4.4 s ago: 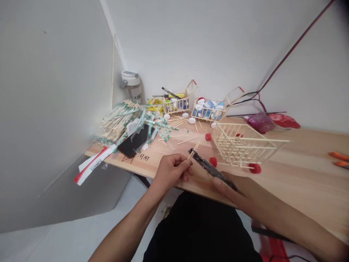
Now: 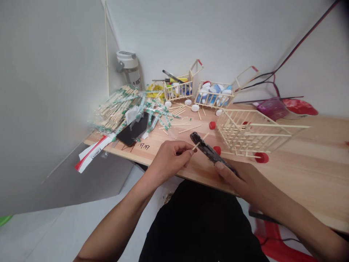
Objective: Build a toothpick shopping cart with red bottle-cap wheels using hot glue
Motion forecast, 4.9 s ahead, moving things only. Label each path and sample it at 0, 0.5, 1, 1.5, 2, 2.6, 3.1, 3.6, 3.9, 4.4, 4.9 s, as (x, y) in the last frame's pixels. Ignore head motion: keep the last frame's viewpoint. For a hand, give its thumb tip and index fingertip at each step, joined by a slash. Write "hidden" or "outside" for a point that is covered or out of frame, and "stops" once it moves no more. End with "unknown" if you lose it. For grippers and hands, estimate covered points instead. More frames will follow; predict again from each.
black cutting pliers: (213, 155) (208, 151) (206, 151) (206, 151) (209, 145) (217, 152) (222, 149) (237, 137) (237, 138) (230, 136) (226, 138)
thin wooden stick: (198, 144) (195, 142) (193, 143) (193, 143) (187, 141) hidden hidden (207, 163) (207, 163) (203, 163) (200, 163)
thin wooden stick: (189, 148) (189, 148) (189, 148) (189, 148) (189, 148) (189, 148) (200, 145) (215, 163) (214, 168) (206, 164) (202, 164)
left hand: (194, 152)/(198, 157) (190, 149)/(190, 156) (188, 150)/(188, 155) (189, 150)/(188, 156) (185, 145)/(185, 151) (178, 147)/(179, 152) (188, 150)/(185, 152) (213, 167)/(204, 168) (211, 166)/(214, 169) (208, 174)/(202, 165) (206, 173)/(203, 170)
right hand: (214, 163)/(224, 178) (208, 158)/(220, 172) (207, 158)/(220, 171) (207, 158)/(220, 172) (210, 155)/(221, 173) (219, 156)/(221, 177) (214, 158)/(216, 167) (211, 152)/(213, 158) (211, 150)/(214, 157) (204, 149)/(209, 156) (201, 153)/(205, 159)

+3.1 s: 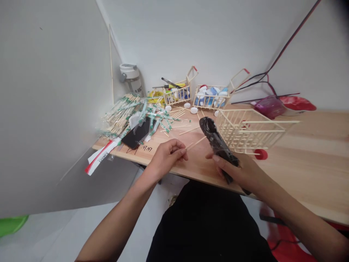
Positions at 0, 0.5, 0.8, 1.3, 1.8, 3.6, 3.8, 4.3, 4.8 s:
black cutting pliers: (219, 147) (231, 135) (231, 135) (224, 134) (220, 136) (209, 162) (208, 162) stops
thin wooden stick: hidden (204, 160) (205, 160) (200, 161) (198, 161) (188, 152) stops
thin wooden stick: (195, 143) (208, 156) (208, 161) (203, 157) (200, 157) (190, 151) stops
left hand: (187, 150)/(185, 151) (209, 163)/(202, 165) (208, 163)/(211, 165) (205, 170)/(200, 162) (203, 168)/(201, 167) (192, 158)/(190, 161) (191, 157)/(190, 160) stops
right hand: (212, 155)/(215, 165) (208, 150)/(211, 156) (208, 148)/(212, 155) (201, 147)/(206, 154) (198, 151)/(203, 157) (215, 168)/(225, 186) (214, 165)/(218, 182) (212, 164)/(207, 174) (208, 164)/(213, 181)

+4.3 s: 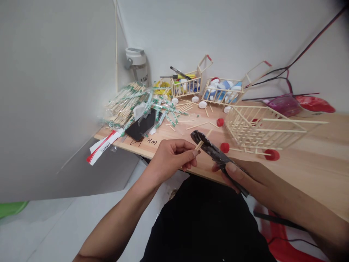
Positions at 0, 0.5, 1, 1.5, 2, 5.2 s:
black cutting pliers: (218, 157) (218, 158) (210, 151) (204, 142) (201, 137) (327, 142)
thin wooden stick: (197, 146) (197, 147) (194, 145) (188, 135) (187, 132) hidden
thin wooden stick: (201, 146) (201, 145) (197, 144) (192, 138) (190, 135) hidden
left hand: (202, 152)/(199, 156) (200, 153)/(199, 157) (197, 151)/(195, 156) (191, 140)/(190, 145) (188, 137)/(189, 142) (198, 125)/(200, 126)
right hand: (224, 162)/(216, 171) (222, 161)/(223, 179) (216, 160)/(228, 179) (209, 152)/(222, 169) (205, 148)/(219, 163) unknown

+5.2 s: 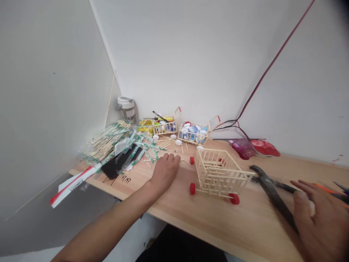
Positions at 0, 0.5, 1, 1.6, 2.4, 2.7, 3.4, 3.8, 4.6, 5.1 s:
stick shopping cart with red wheels: (219, 174) (219, 174) (219, 174) (219, 174) (219, 173) (228, 170) (228, 153) stops
left hand: (173, 164)/(175, 164) (173, 164)/(176, 165) (165, 179)/(166, 182) (174, 184)/(174, 184) (197, 196)/(198, 179) (201, 183)/(204, 176) (205, 163)/(208, 159) (206, 163)/(208, 160) (173, 167)/(175, 169) (169, 167)/(174, 167)

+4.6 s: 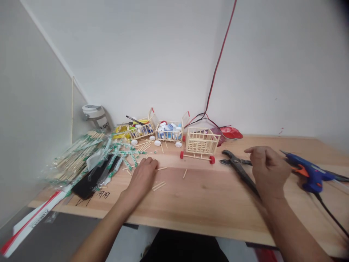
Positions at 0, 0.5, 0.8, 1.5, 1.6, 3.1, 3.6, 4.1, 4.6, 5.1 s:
blue hot glue gun: (309, 172) (309, 172) (309, 172) (309, 172) (309, 172) (309, 172) (299, 170) (289, 168) (280, 166) (225, 179)
thin wooden stick: (159, 185) (159, 185) (159, 185) hidden hidden (162, 184) (161, 178) (160, 176) (166, 187) (189, 232)
left hand: (154, 169)/(156, 171) (150, 171)/(156, 170) (148, 163)/(152, 161) (179, 170)/(177, 170) (185, 173)/(182, 173) (158, 182)/(158, 185) (159, 178)/(159, 180) (158, 176)/(159, 178) (172, 191)/(169, 189) (214, 239)/(212, 216)
right hand: (258, 148)/(246, 152) (244, 160)/(234, 164) (207, 194)/(203, 198) (206, 189)/(203, 197) (206, 189)/(203, 197) (222, 191)/(216, 193) unknown

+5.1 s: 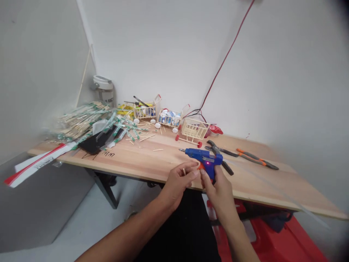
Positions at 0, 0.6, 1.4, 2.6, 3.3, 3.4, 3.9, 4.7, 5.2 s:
blue hot glue gun: (206, 160) (192, 161) (196, 165) (199, 166) (205, 156) (210, 152) (218, 143) (194, 154) (194, 155)
thin wooden stick: (184, 172) hidden hidden hidden (183, 178) (177, 178) hidden hidden hidden
left hand: (201, 172)/(199, 167) (198, 170)/(198, 170) (204, 176)/(202, 176) (203, 177)/(196, 177) (188, 160)/(193, 163) (184, 164)/(187, 165) (145, 137)/(145, 136) (195, 114)/(195, 115) (197, 119)/(198, 119)
right hand: (203, 171)/(204, 167) (208, 173)/(208, 165) (218, 166)/(218, 171) (198, 173)/(198, 181) (200, 158)/(193, 161) (204, 154)/(198, 156) (213, 145)/(209, 148) (195, 154)/(193, 164) (196, 154)/(194, 166)

